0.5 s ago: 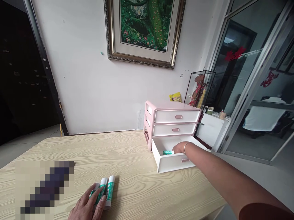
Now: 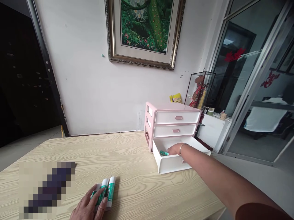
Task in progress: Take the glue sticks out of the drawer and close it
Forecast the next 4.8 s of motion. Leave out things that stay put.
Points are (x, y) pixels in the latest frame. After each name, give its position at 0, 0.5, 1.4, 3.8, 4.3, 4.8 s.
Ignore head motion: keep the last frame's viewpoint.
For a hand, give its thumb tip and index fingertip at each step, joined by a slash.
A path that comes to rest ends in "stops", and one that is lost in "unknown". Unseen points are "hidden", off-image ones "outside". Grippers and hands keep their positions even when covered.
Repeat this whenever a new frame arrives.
green and white glue stick: hidden (170, 143) hidden (122, 191) stops
right hand: (168, 160)/(169, 156) (175, 148)/(172, 143) unknown

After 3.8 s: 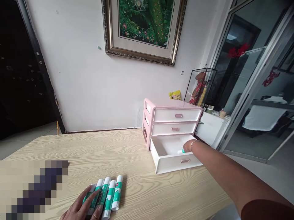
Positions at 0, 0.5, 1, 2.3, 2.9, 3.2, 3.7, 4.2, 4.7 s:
white plastic drawer with pink handle: (178, 155) (178, 155) (178, 155) (178, 155) (179, 156) (175, 148) (172, 142) stops
green and white glue stick: (183, 151) (181, 152) (178, 153) (126, 195) (130, 195) stops
right hand: (181, 147)/(184, 148) (179, 146)/(182, 147) (182, 152)/(183, 150) (128, 192)/(131, 177) (178, 160)/(182, 161) (172, 148)/(176, 150) (168, 141)/(171, 142) (153, 151)/(156, 149) (130, 167)/(127, 165)

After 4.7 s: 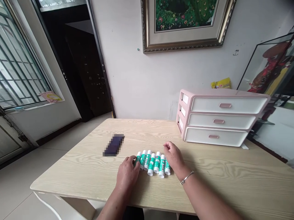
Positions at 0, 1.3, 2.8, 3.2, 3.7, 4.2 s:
green and white glue stick: (137, 159) (157, 156) (126, 151) stops
green and white glue stick: (143, 159) hidden (144, 157) (143, 157) (141, 150) (156, 156)
small white glue stick cap: hidden hidden (171, 147) (169, 147) (175, 148) (177, 148)
left hand: (137, 161)/(137, 159) (162, 157)/(163, 159) (148, 152)/(143, 157) (144, 157)/(142, 159) (144, 149)/(143, 149) (158, 159)/(158, 155)
right hand: (166, 148)/(163, 146) (162, 148)/(158, 149) (171, 143)/(170, 145) (169, 146)/(169, 145) (175, 148)/(173, 146) (158, 148)/(157, 151)

